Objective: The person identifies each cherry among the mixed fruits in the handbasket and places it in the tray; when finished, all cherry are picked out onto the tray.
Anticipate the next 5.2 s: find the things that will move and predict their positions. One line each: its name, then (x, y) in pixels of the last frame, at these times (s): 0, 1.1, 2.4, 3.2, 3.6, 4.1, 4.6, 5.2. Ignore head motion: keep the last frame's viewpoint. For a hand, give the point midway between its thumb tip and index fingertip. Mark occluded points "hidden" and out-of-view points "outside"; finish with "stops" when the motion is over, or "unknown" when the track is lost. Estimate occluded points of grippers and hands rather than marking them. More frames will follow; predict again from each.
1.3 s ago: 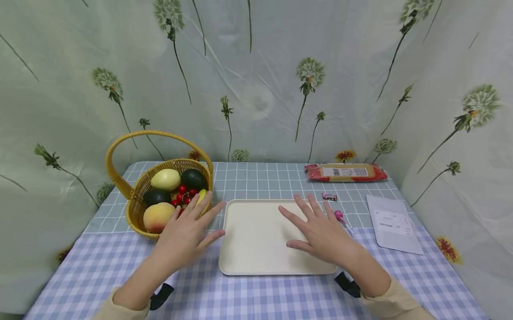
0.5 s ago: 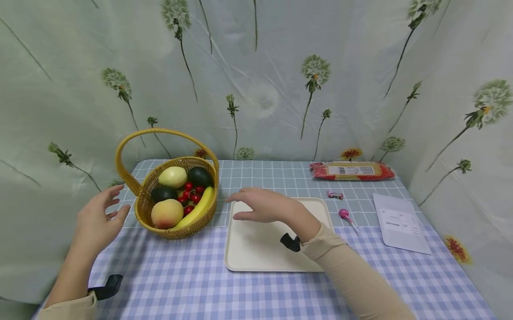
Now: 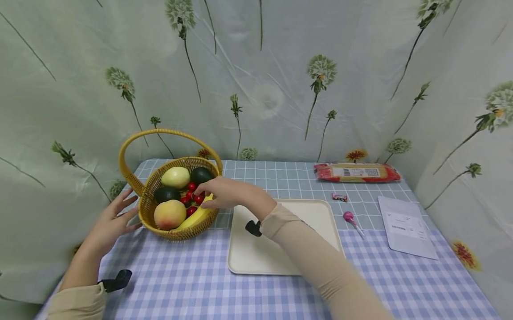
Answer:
dark red cherry: hidden hidden hidden (191, 200) (192, 200) (239, 197) (250, 207) (248, 212)
left hand: (131, 197) (138, 202) (147, 203) (146, 203) unknown
right hand: (194, 204) (187, 194) (198, 201) (186, 200) (192, 204) (231, 203) (243, 213) (241, 218)

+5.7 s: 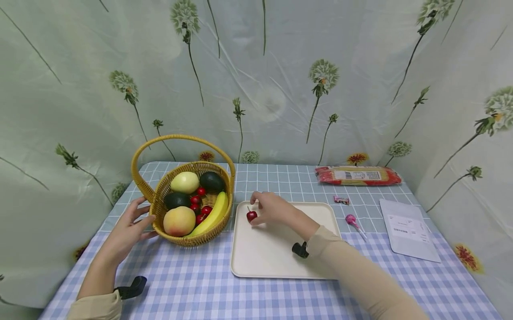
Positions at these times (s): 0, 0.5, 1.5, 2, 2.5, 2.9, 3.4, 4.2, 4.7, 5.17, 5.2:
right hand: (248, 217) (248, 218) (244, 220) (245, 209) (220, 203) (196, 199) (190, 193) (191, 197) stops

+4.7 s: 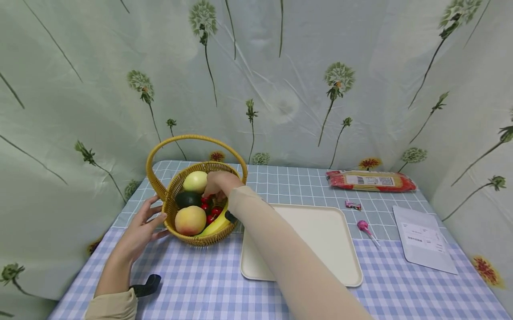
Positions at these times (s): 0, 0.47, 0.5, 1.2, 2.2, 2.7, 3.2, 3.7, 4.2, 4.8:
red cherry: hidden hidden hidden hidden hidden hidden (213, 198) (223, 201) (246, 202) (272, 204)
right hand: (203, 197) (202, 200) (202, 200) (201, 203) (199, 203) (202, 203) (207, 203) (218, 207) (242, 207) (267, 210)

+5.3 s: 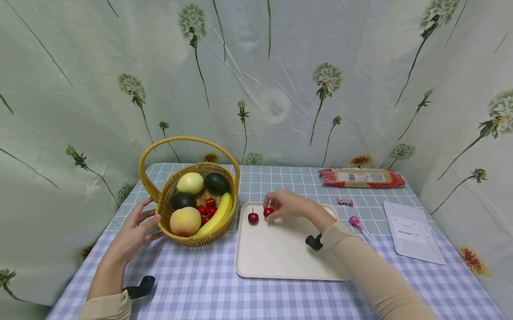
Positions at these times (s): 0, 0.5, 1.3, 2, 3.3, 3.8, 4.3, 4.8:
right hand: (264, 217) (264, 222) (264, 223) (250, 206) (194, 212) (195, 207) (197, 213) (199, 215)

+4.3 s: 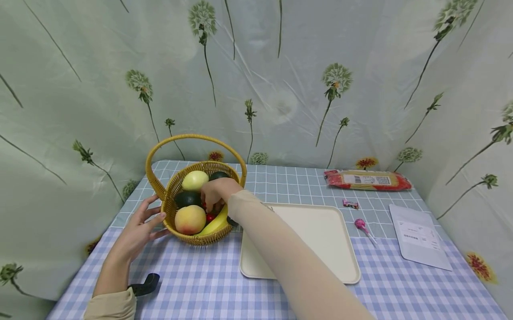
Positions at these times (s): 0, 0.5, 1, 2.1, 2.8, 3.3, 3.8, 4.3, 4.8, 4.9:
red cherry: hidden hidden hidden (221, 199) (260, 200) (285, 203) (289, 212) (289, 217) stops
right hand: (203, 212) (205, 214) (203, 211) (216, 207) (254, 207) (279, 208) (284, 217) (283, 222) stops

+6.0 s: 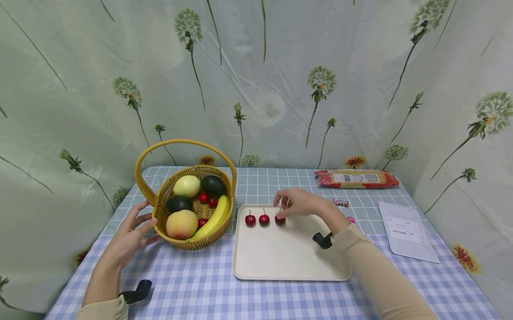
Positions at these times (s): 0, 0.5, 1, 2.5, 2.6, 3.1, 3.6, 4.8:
right hand: (274, 214) (235, 213) (203, 209) (204, 210) (204, 211) (206, 213) stops

